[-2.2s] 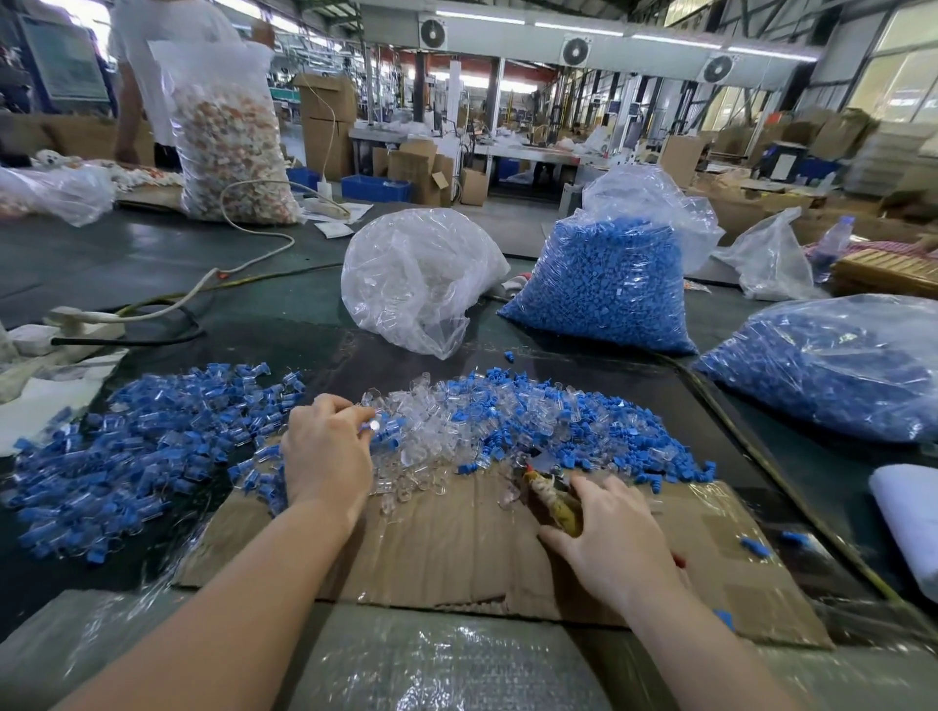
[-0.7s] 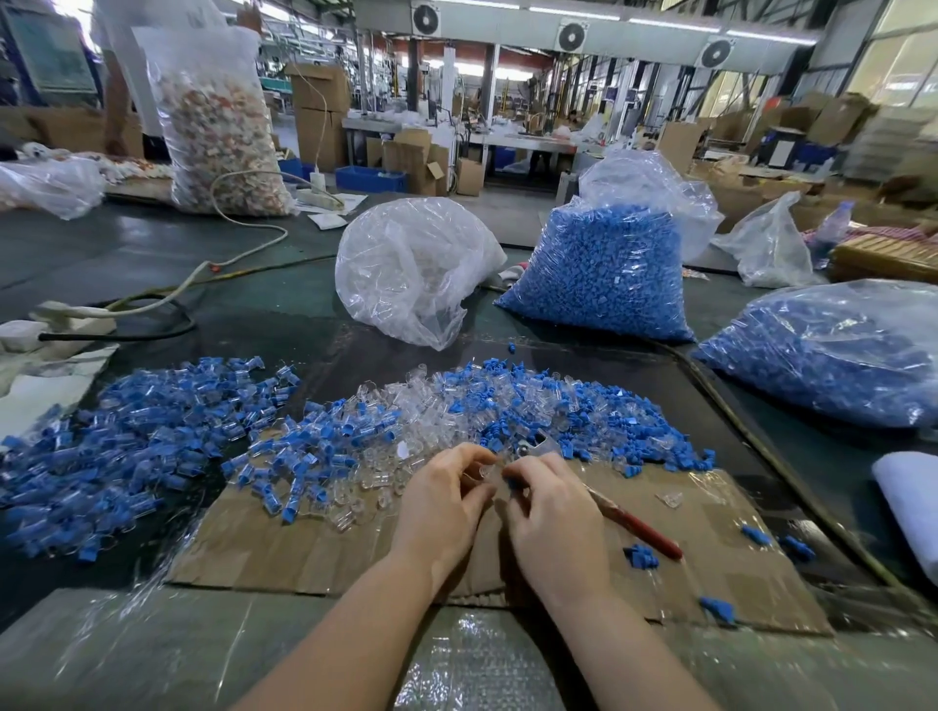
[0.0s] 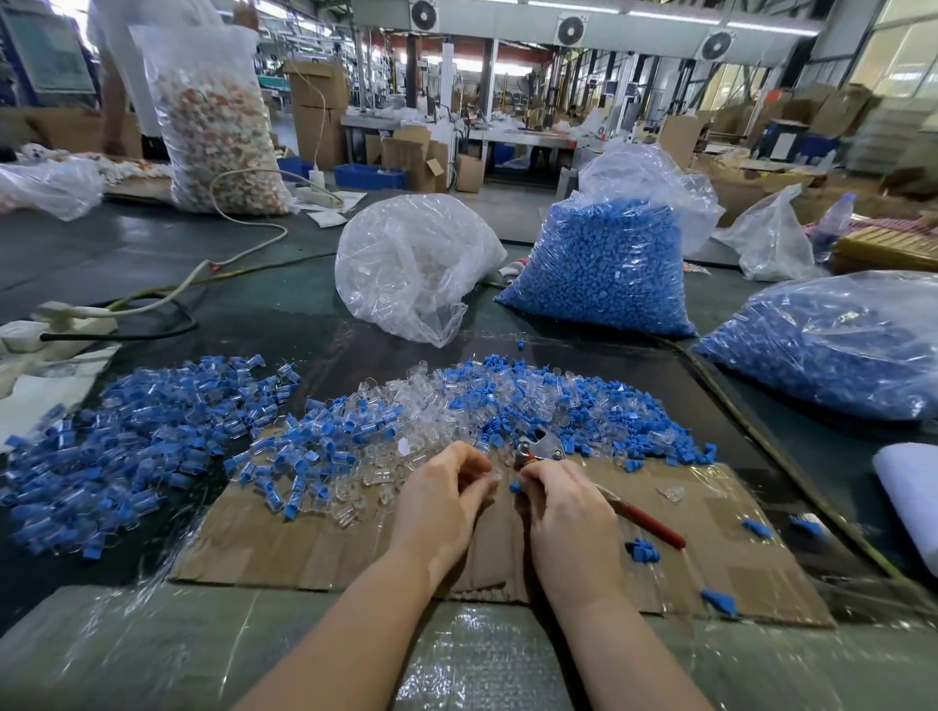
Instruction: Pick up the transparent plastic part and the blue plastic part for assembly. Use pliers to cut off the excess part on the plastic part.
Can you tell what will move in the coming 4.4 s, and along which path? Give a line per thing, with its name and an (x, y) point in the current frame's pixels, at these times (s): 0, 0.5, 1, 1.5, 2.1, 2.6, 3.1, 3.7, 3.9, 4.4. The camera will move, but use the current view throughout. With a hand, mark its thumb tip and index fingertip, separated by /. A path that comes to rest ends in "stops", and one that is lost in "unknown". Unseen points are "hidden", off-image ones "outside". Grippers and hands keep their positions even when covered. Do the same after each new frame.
pliers with red and yellow handles: (605, 500) (605, 500) (605, 500) (605, 500) (605, 500) (553, 482) (564, 479) (548, 496) stops
transparent plastic parts: (492, 476) (491, 476) (491, 471) (496, 485) (493, 482) (495, 478) (484, 453) (478, 435) stops
small blue plastic parts: (516, 485) (513, 482) (510, 478) (506, 482) (504, 485) (501, 479) (490, 451) (485, 433) stops
left hand: (498, 476)/(499, 473) (489, 469)/(496, 471) (490, 466)/(503, 458) (497, 476)/(508, 475) (494, 471)/(507, 472) (498, 476)/(500, 473) (485, 451)/(486, 448) (478, 434)/(480, 435) stops
right hand: (529, 485)/(518, 481) (525, 485)/(510, 480) (519, 488)/(511, 472) (502, 481)/(509, 495) (497, 488)/(497, 475) (524, 483)/(563, 440) (557, 474)/(579, 471) (543, 537)/(528, 513) (549, 532)/(526, 514) (551, 527)/(532, 519)

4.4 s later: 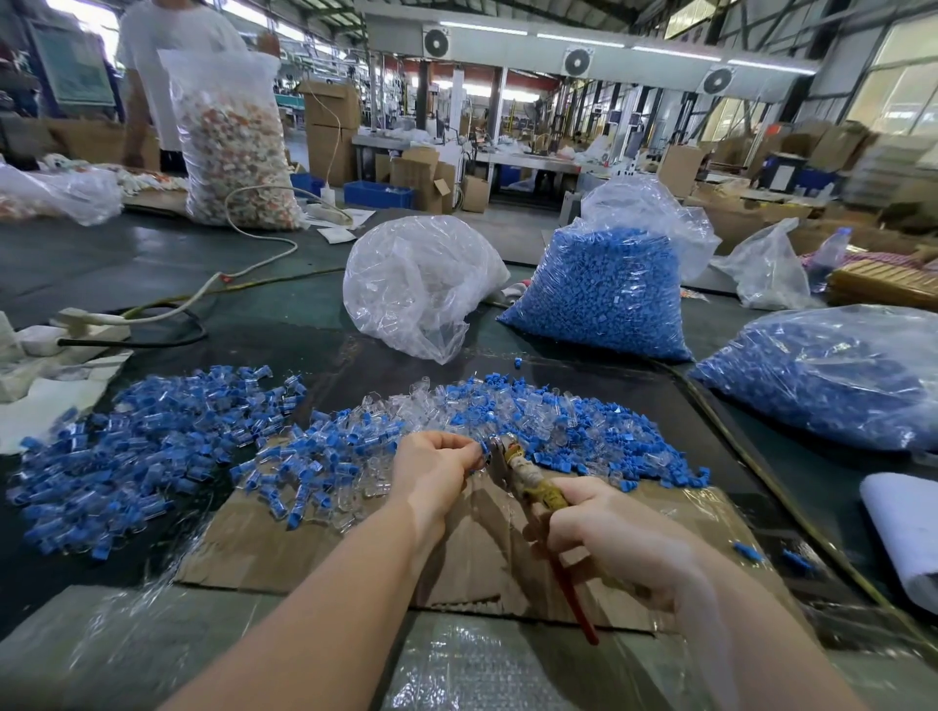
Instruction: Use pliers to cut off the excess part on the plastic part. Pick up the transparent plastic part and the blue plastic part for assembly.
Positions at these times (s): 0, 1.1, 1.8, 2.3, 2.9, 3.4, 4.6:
pliers with red and yellow handles: (538, 500) (549, 486) (555, 502) (616, 532) stops
transparent plastic parts: (478, 450) (441, 436) hidden hidden hidden hidden hidden
transparent plastic parts: hidden hidden hidden (508, 495) (498, 491) (482, 476) (493, 493)
small blue plastic parts: hidden hidden hidden (628, 490) (568, 485) (511, 481) (503, 495)
left hand: (477, 447)/(483, 450) (444, 427)/(447, 430) (459, 451)/(469, 437) (520, 492)/(522, 460) (503, 487)/(508, 484) (483, 478)/(496, 464) (493, 484)/(511, 484)
right hand: (546, 542)/(528, 533) (523, 525)/(521, 498) (544, 497)/(572, 472) (622, 485)/(615, 473) (539, 471)/(535, 472) (520, 488)/(521, 493) (498, 500)/(499, 484)

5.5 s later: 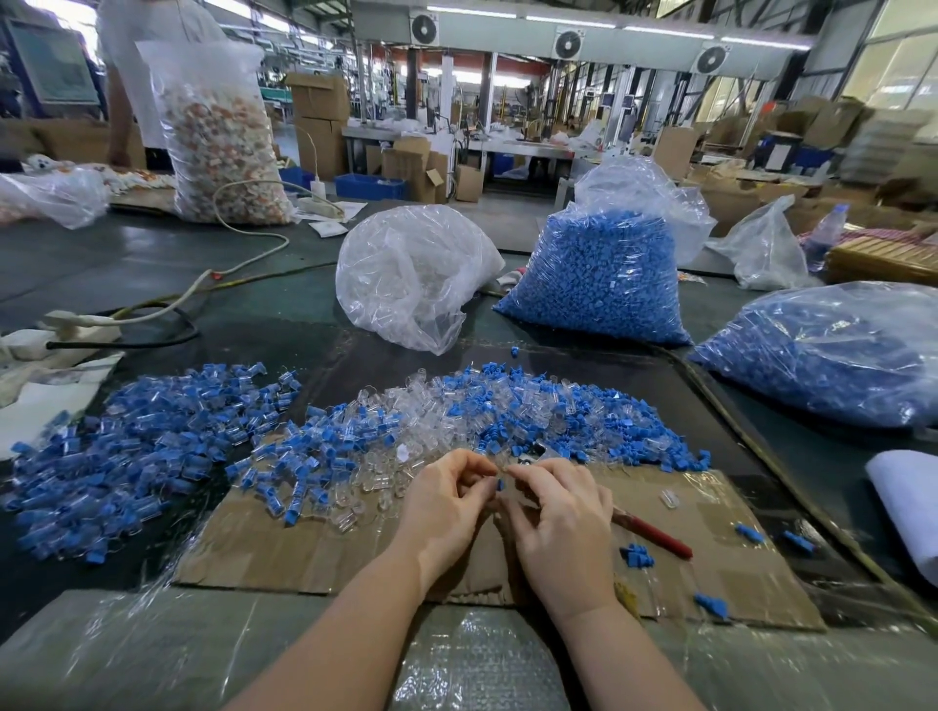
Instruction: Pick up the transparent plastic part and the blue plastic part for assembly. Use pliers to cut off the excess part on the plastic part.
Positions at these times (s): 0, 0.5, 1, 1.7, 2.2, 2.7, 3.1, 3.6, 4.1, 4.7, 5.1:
pliers with red and yellow handles: (619, 519) (560, 500) (531, 474) (539, 486) (537, 479) (555, 482) (552, 494) (567, 509) stops
transparent plastic parts: (492, 481) (488, 470) (476, 436) (481, 434) (483, 431) (396, 404) hidden hidden hidden hidden hidden
small blue plastic parts: (500, 484) (495, 473) (483, 435) (486, 435) (486, 434) hidden hidden hidden hidden hidden hidden
left hand: (493, 476)/(502, 472) (487, 471)/(495, 466) (477, 438)/(483, 433) (476, 431)/(481, 426) (477, 431)/(483, 426) (385, 398)/(394, 386) (397, 418)/(398, 392) (461, 473)/(487, 410) (486, 466)/(489, 439) (490, 478)/(493, 461) (491, 475)/(496, 458)
right hand: (502, 495)/(507, 473) (555, 503)/(590, 489) (521, 465)/(541, 510) (537, 512)/(519, 514) (528, 497)/(514, 491) (537, 488)/(556, 438) (529, 494)/(562, 444) (635, 465)/(627, 415) (623, 458)/(619, 455) (621, 457)/(614, 459) (521, 462)/(517, 468)

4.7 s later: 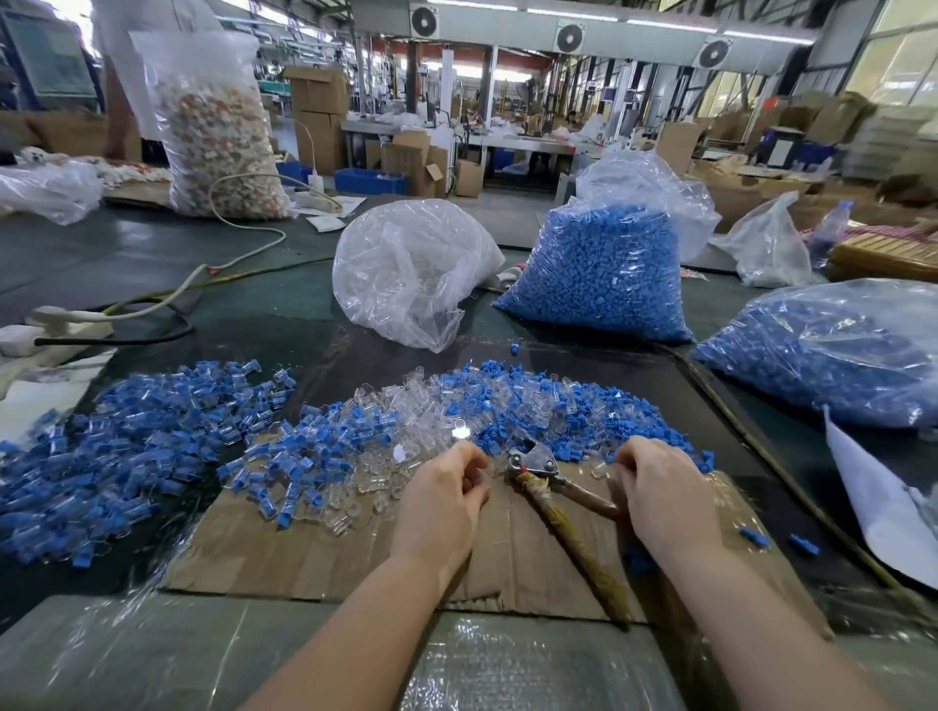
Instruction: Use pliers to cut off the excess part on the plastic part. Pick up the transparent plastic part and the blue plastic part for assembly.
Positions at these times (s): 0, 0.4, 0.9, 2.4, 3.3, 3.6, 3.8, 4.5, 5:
pliers with red and yellow handles: (566, 510) (566, 510) (566, 510) (566, 510) (547, 479) (538, 477) (540, 486) (540, 489) (536, 477)
transparent plastic parts: (487, 472) (486, 469) (490, 478) (492, 482) (485, 468) (477, 448) stops
small blue plastic parts: hidden (514, 473) (502, 478) (501, 485) (491, 471) (485, 448) (483, 444) (486, 451) (480, 452)
left hand: (489, 479)/(492, 462) (489, 476)/(495, 460) (489, 474)/(500, 474) (496, 483)/(505, 477) (482, 470)/(489, 466) (477, 449)/(480, 446) (474, 445)/(477, 445) stops
right hand: (623, 459)/(616, 460) (521, 464)/(517, 470) (507, 478)/(509, 489) (497, 487)/(493, 480) (546, 480)/(563, 474) (530, 454)/(542, 504) (528, 515)/(531, 519) (535, 515)/(525, 520) (515, 502)/(511, 499)

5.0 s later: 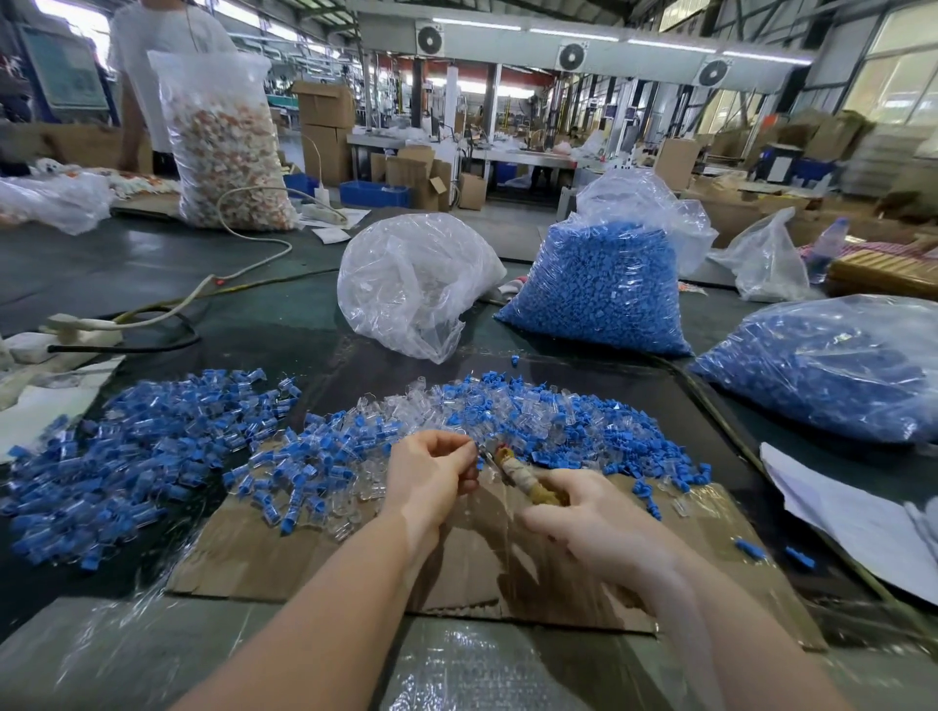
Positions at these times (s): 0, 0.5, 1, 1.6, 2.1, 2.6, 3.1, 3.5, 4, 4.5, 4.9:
pliers with red and yellow handles: (535, 487) (513, 491) (536, 478) (532, 501) stops
transparent plastic parts: (476, 453) (453, 443) (403, 434) hidden hidden hidden hidden hidden hidden hidden hidden
small blue plastic parts: (481, 462) (459, 452) (407, 440) hidden hidden hidden hidden hidden hidden hidden hidden
small blue plastic parts: hidden hidden hidden hidden hidden hidden hidden hidden hidden (517, 481) (496, 493)
left hand: (471, 449)/(475, 449) (447, 444)/(454, 443) (397, 422)/(408, 424) (452, 461)/(462, 440) (488, 477)/(497, 449) (471, 474)/(480, 445) (477, 480)/(474, 454) (474, 477)/(482, 462) (479, 479)/(483, 462) (474, 478)/(488, 472) (480, 488)/(492, 480)
right hand: (514, 510)/(510, 508) (498, 519)/(486, 508) (537, 496)/(537, 490) (537, 483)/(554, 456) (627, 505)/(611, 482) (600, 472)/(586, 439) (598, 478)/(596, 469) (607, 484)/(605, 473) (606, 467)/(604, 468) (523, 484)/(519, 486) (503, 494)/(507, 506)

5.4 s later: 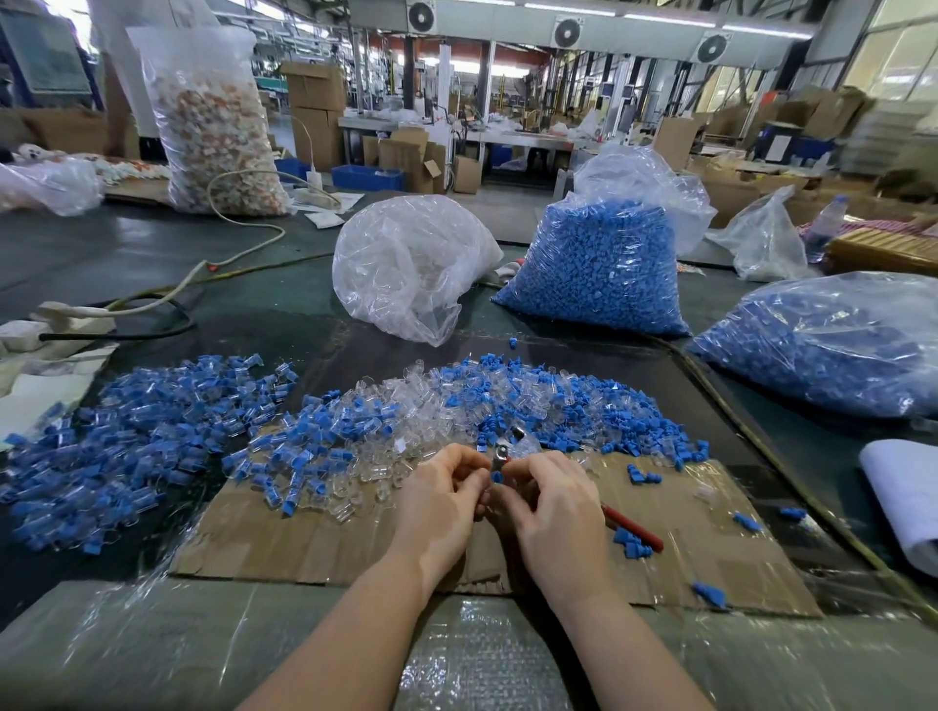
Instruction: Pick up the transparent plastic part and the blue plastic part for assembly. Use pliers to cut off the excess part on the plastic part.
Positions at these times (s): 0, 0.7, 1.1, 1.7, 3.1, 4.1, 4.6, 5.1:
transparent plastic parts: (488, 475) (488, 477) (490, 476) (493, 476) (477, 430) (481, 442) (478, 436) (361, 412)
small blue plastic parts: (497, 476) (496, 477) (497, 478) (500, 477) (483, 430) (487, 445) hidden hidden
left hand: (482, 471)/(495, 467) (485, 472)/(496, 468) (484, 473)/(495, 468) (493, 475)/(497, 469) (471, 434)/(474, 430) (475, 439)/(479, 437) (469, 435)/(474, 433) (353, 410)/(361, 403)
right hand: (493, 486)/(499, 481) (494, 485)/(485, 472) (494, 484)/(498, 484) (494, 487)/(494, 477) (523, 505)/(528, 499) (533, 500)/(535, 512) (513, 503)/(511, 506) (517, 488)/(546, 454)

